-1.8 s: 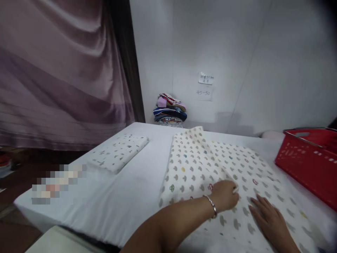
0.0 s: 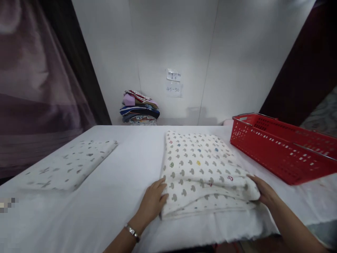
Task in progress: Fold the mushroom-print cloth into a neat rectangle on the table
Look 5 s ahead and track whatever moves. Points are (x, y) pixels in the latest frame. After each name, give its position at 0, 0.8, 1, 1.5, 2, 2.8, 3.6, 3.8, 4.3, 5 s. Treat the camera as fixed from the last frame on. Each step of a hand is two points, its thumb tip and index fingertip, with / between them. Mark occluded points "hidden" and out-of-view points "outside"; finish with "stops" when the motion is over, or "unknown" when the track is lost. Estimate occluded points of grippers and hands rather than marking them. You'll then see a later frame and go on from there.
white mushroom-print cloth: (200, 167) (198, 163) (198, 166) (196, 165) (196, 164) (197, 167) (176, 175) (176, 175) (175, 174) (175, 172)
left hand: (166, 194)/(168, 185) (173, 204)/(178, 200) (170, 209)/(178, 207) (173, 210)/(179, 210) (174, 209)/(180, 208) (159, 214)/(174, 205) (122, 192)/(130, 184) (174, 225)/(177, 211) (189, 210)/(185, 213) (178, 200)/(180, 204)
right hand: (244, 174)/(241, 173) (251, 174)/(250, 166) (252, 187)/(252, 179) (252, 186)/(251, 177) (255, 186)/(255, 180) (253, 191)/(257, 185) (210, 225)/(220, 203) (211, 224)/(222, 201) (220, 163)/(220, 160) (211, 142)/(209, 144)

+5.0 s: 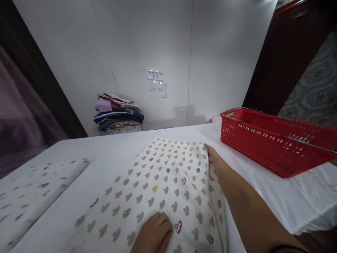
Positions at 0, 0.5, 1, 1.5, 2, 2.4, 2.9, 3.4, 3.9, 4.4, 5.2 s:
left hand: (170, 230)/(172, 235) (176, 233)/(180, 231) (220, 221)/(210, 208) (207, 212)/(208, 207) (218, 216)/(219, 215) (217, 210)/(219, 216) (212, 205)/(213, 211) (212, 205)/(212, 211) (216, 214)/(218, 207) (219, 223)/(219, 209) (216, 230)/(214, 209)
right hand: (202, 144)/(200, 146) (213, 145)/(214, 145) (213, 150)/(214, 147) (212, 147)/(215, 138) (217, 151)/(219, 142) (215, 153)/(222, 147) (219, 177)/(220, 162) (216, 171)/(220, 162) (220, 172)/(223, 163) (219, 167)/(222, 161) (217, 159)/(221, 154)

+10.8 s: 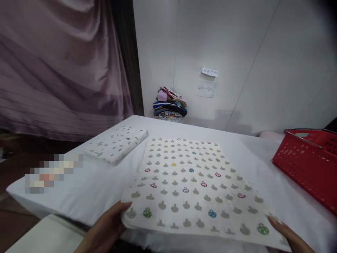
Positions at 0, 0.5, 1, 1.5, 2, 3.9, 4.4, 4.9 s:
white mushroom-print cloth: (189, 179) (195, 137) (206, 126) (196, 161) (199, 167) (189, 164) (200, 167) (199, 168)
left hand: (135, 203)/(138, 193) (162, 112)/(162, 108) (158, 116)/(161, 114) (151, 167)/(151, 165) (144, 177)/(145, 173) (161, 194)/(161, 194) (167, 192)/(170, 189) (177, 197)/(178, 195)
right hand: (269, 220)/(263, 217) (237, 124)/(236, 123) (255, 130)/(249, 130) (250, 200)/(251, 195) (248, 210)/(255, 203) unknown

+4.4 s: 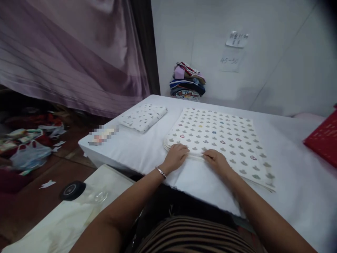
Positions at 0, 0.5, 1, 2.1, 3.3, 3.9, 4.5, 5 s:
white mushroom-print cloth: (219, 137) (217, 138) (218, 136) (218, 137) (217, 137) (214, 132) stops
left hand: (186, 155)/(190, 153) (195, 159)/(196, 158) (195, 156)/(196, 157) (196, 155)/(195, 157) (196, 155)/(196, 157) (200, 155)/(199, 155) (200, 154)/(200, 155) (209, 159)/(212, 157)
right hand: (205, 156)/(202, 157) (205, 157)/(202, 156) (205, 157)/(200, 155) (204, 157)/(199, 155) (203, 159)/(200, 156) (221, 162)/(215, 156) (271, 185)/(266, 178) (249, 177)/(244, 172)

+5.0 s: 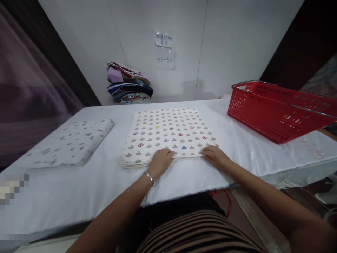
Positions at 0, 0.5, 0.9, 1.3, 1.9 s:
left hand: (172, 158)/(174, 154) (179, 153)/(182, 152) (177, 154)/(182, 156) (176, 154)/(180, 156) (180, 157)/(182, 156)

